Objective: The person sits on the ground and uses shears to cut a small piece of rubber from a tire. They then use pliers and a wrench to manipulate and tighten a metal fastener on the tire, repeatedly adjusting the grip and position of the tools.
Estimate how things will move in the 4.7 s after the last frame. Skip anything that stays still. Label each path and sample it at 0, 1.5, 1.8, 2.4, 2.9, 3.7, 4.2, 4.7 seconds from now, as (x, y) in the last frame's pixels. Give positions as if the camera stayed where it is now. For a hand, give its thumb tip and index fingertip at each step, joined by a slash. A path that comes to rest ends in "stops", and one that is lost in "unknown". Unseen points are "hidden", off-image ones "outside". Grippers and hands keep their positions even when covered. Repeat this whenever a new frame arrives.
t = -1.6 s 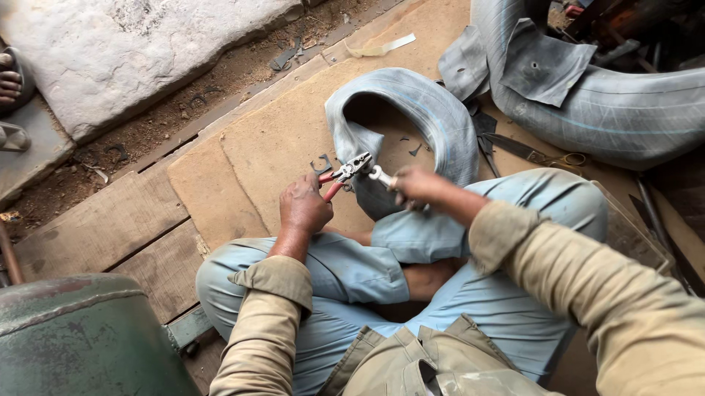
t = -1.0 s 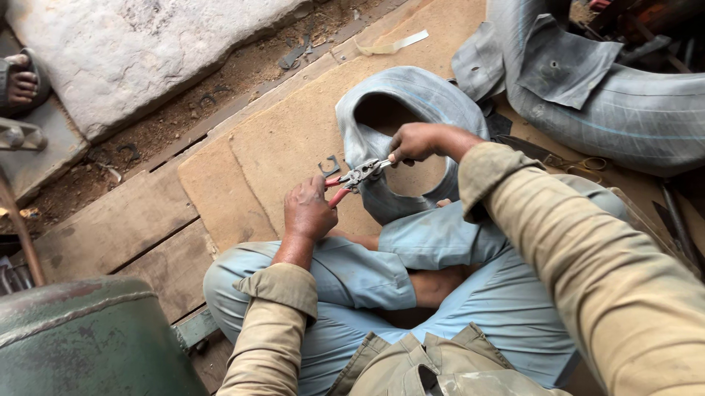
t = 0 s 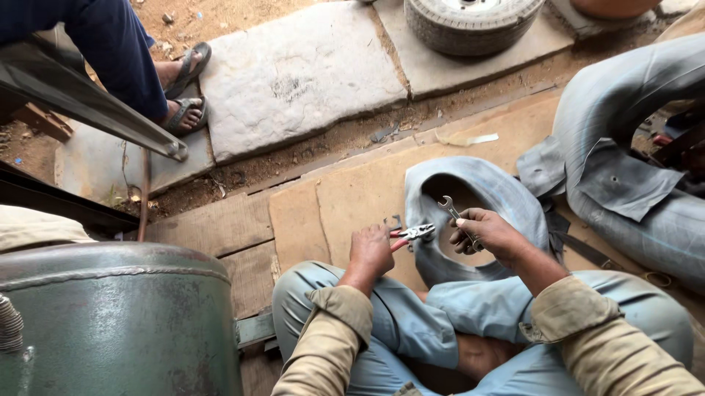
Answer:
red-handled pliers: (410, 233) (372, 212) (372, 208) (346, 201) (355, 199) (374, 207) (373, 204) (378, 188)
silver open-end wrench: (459, 219) (473, 217) (490, 194) (479, 186) (448, 204) (450, 211) (471, 155) (464, 190)
left hand: (404, 242)/(387, 235) (386, 227)/(383, 219) (386, 218)/(383, 216) (366, 210)/(362, 206) (370, 213)/(366, 208) (386, 223)/(383, 223) (386, 219)/(383, 222) (387, 207)/(388, 201)
right hand: (460, 222)/(454, 226) (473, 223)/(469, 223) (496, 204)/(495, 197) (475, 196)/(481, 197) (450, 217)/(458, 216) (452, 220)/(452, 220) (474, 173)/(474, 162) (461, 202)/(453, 201)

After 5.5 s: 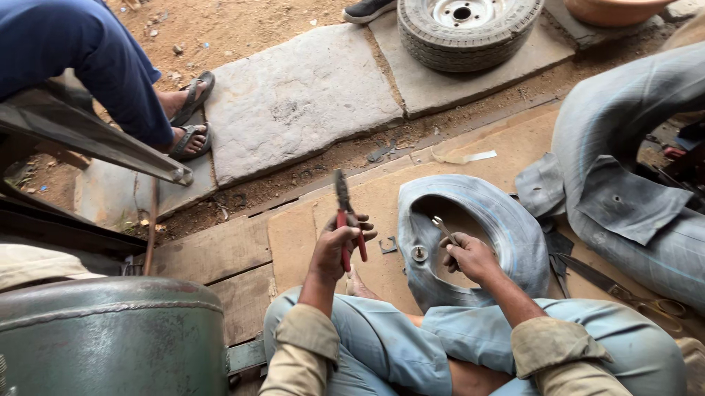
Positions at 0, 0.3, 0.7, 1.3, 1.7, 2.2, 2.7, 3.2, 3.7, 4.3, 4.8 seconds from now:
red-handled pliers: (346, 211) (371, 230) (380, 250) (389, 247) (395, 245) (397, 242) (397, 245) (411, 250) (398, 252) (406, 246) (407, 249)
silver open-end wrench: (448, 234) (449, 235) (450, 234) (464, 220) (450, 215) (447, 221) (439, 248) (454, 270) (456, 262) (442, 243) (435, 239)
small gray inner tube with metal valve: (474, 231) (474, 231) (474, 231) (474, 231) (474, 231) (474, 231) (476, 220) (485, 230) (471, 227) (480, 218) (477, 218)
left hand: (354, 232)/(360, 221) (368, 253)/(372, 241) (369, 267)/(373, 259) (375, 266)/(379, 256) (378, 265)/(385, 251) (386, 257)/(377, 249) (389, 256)/(372, 253) (403, 259)/(390, 257) (389, 265)/(374, 260) (398, 256)/(382, 249) (398, 260)/(383, 249)
right hand: (451, 247)/(443, 247) (451, 248)/(444, 248) (453, 245)/(446, 246) (463, 234)/(456, 234) (453, 229)/(445, 229) (449, 235)/(443, 236) (440, 253)/(440, 247) (456, 275)/(462, 271) (455, 267)/(455, 258) (449, 243)/(449, 244) (437, 236)/(441, 231)

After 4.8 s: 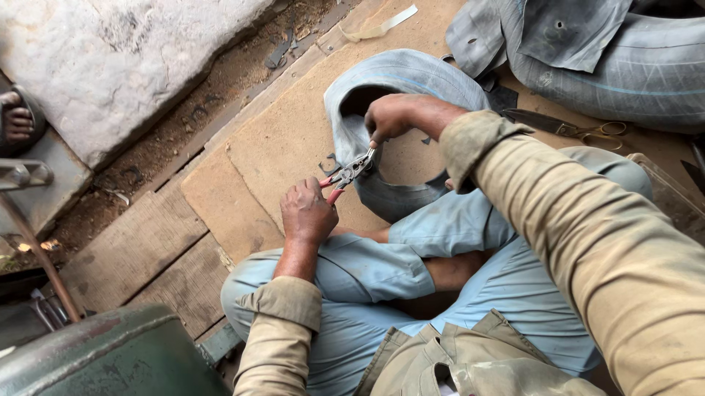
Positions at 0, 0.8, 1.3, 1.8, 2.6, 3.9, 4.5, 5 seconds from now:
silver open-end wrench: (371, 151) (395, 180) (377, 152) (371, 182) (385, 154) (387, 153) (368, 183) (391, 166)
small gray inner tube with metal valve: (409, 112) (426, 129) (409, 115) (424, 115) (416, 116) (417, 114) (423, 109) (418, 117)
right hand: (372, 147)/(374, 138) (401, 182)/(402, 192) (382, 152)/(391, 154) (367, 189)/(364, 194) (390, 154)/(395, 158) (393, 153)/(398, 159) (369, 184)/(369, 186) (395, 167)/(395, 175)

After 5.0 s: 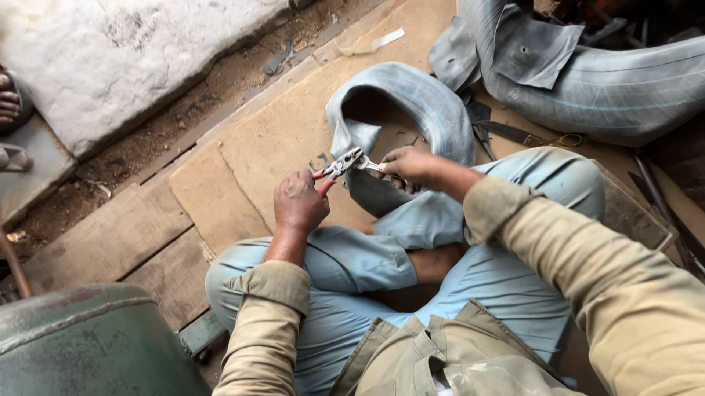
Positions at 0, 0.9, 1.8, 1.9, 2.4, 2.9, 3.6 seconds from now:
silver open-end wrench: (378, 167) (347, 184) (374, 157) (376, 163) (368, 194) (380, 157) (370, 187)
right hand: (382, 168)/(381, 176) (350, 182)/(346, 189) (377, 154)/(386, 155) (379, 159)/(388, 163) (367, 192)/(366, 195) (385, 155)/(393, 160) (370, 191)/(370, 192)

